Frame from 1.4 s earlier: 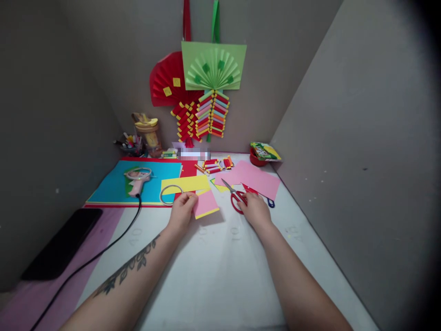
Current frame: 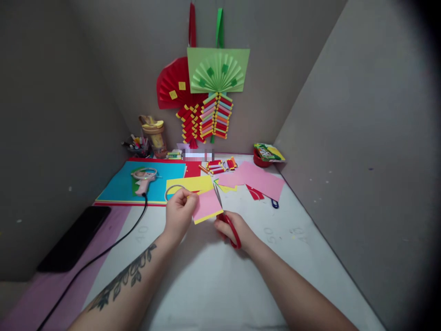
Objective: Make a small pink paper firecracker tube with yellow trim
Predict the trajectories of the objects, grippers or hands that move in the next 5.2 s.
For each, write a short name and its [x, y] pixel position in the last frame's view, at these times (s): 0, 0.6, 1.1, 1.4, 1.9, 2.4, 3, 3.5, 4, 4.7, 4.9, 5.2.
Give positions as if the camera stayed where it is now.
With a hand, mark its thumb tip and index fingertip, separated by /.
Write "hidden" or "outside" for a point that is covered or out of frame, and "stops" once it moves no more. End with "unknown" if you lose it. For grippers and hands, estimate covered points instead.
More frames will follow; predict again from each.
pink paper with yellow trim: [207, 206] [209, 208] [210, 208] [210, 209] [210, 209] [206, 201] [206, 196] [211, 204] [215, 215] [213, 218] [217, 211] [209, 202]
red-handled scissors: [225, 215] [226, 216] [226, 216] [226, 216] [226, 216] [249, 200] [258, 185] [251, 192] stops
left hand: [194, 195]/[192, 203] [199, 199]/[196, 205] [199, 199]/[196, 205] [199, 199]/[197, 204] [199, 199]/[196, 204] [196, 193]/[196, 196] [196, 194]/[196, 193] [199, 198]/[200, 195] [205, 204]/[205, 202] [205, 203]/[205, 195] [218, 215]/[212, 193] [209, 212]/[214, 202]
right hand: [214, 222]/[219, 227] [214, 222]/[219, 227] [214, 221]/[218, 226] [214, 220]/[217, 226] [213, 220]/[217, 225] [236, 202]/[241, 199] [252, 193]/[252, 188] [254, 198]/[255, 190] [253, 199]/[258, 193] [216, 214]/[217, 205] [222, 208]/[224, 200] [226, 195]/[226, 191]

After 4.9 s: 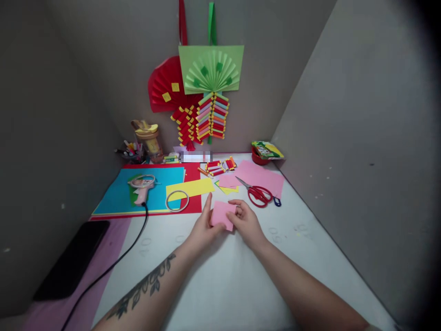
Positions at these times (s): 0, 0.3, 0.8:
pink paper with yellow trim: [223, 216] [213, 207] [216, 210]
left hand: [224, 221]/[215, 198] [214, 217]/[219, 206] [212, 220]/[221, 209]
right hand: [227, 213]/[228, 204] [230, 199]/[229, 195] [225, 166]/[223, 165]

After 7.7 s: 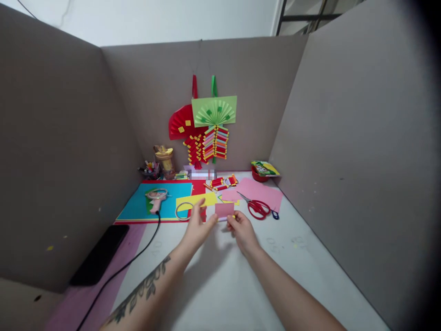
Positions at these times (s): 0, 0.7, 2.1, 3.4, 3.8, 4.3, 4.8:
pink paper with yellow trim: [225, 211] [216, 213] [215, 214] [218, 214] [221, 215] [222, 219] [220, 216]
small lilac paper tube: [225, 218] [216, 220] [217, 220] [219, 221] [221, 221] [222, 224] [219, 221]
left hand: [218, 216]/[210, 204] [217, 220]/[218, 220] [216, 223]/[217, 217] [216, 221]/[217, 217] [217, 221]/[218, 220] [218, 227]/[219, 224] [215, 222]/[215, 219]

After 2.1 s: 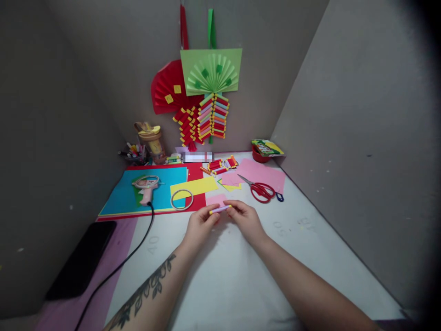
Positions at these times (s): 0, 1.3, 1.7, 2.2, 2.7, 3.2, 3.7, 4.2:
pink paper with yellow trim: [216, 203] [220, 203] [224, 204] [226, 209] [223, 205] [219, 207] [220, 214] [221, 216]
left hand: [219, 214]/[219, 205] [220, 212]/[219, 206] [220, 212]/[220, 209] [222, 219]/[222, 214] [218, 213]/[218, 208] [217, 213]/[216, 210] [217, 217]/[219, 214] [219, 218]/[222, 215]
right hand: [228, 208]/[224, 203] [228, 207]/[233, 201] [230, 205]/[233, 205] [232, 206]/[232, 206] [228, 205]/[230, 207] [224, 211]/[225, 208] [226, 217]/[226, 212] [224, 216]/[226, 212]

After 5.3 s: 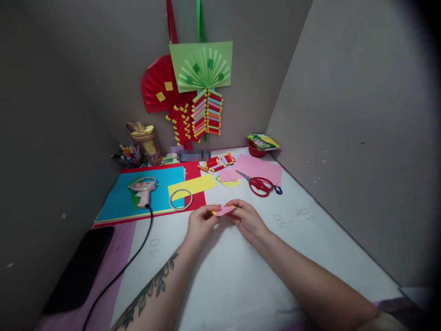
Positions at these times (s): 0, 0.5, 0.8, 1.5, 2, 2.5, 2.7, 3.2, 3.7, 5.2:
pink paper with yellow trim: [224, 211] [220, 209] [219, 207] [220, 208] [217, 211] [216, 209] [216, 210] [214, 213] [219, 217] [217, 218]
left hand: [221, 215]/[221, 209] [219, 211]/[218, 208] [220, 212]/[219, 208] [220, 211]/[217, 214] [223, 213]/[222, 216] [220, 211]/[218, 211] [220, 210]/[218, 211] [222, 213]/[218, 215] stops
right hand: [227, 210]/[229, 206] [226, 212]/[227, 206] [226, 211]/[227, 205] [228, 205]/[229, 202] [224, 212]/[223, 198] [220, 223]/[218, 195] [222, 223]/[220, 194] [224, 227]/[213, 200] [225, 226]/[216, 198] [221, 228]/[220, 196]

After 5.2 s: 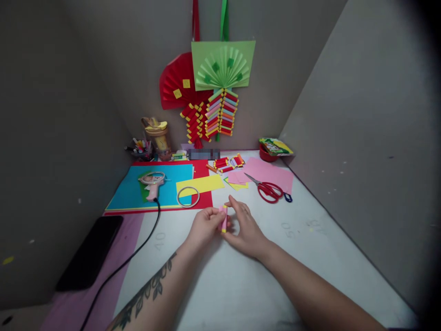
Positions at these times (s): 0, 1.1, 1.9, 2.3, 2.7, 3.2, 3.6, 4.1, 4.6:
pink paper with yellow trim: [224, 219] [229, 218] [231, 215] [229, 211] [228, 213] stops
right hand: [227, 229]/[229, 197] [233, 213]/[234, 213] [236, 210]/[238, 211] [239, 208]/[236, 208] [241, 213]/[239, 216] [239, 217]/[238, 221] [238, 217]/[239, 220] stops

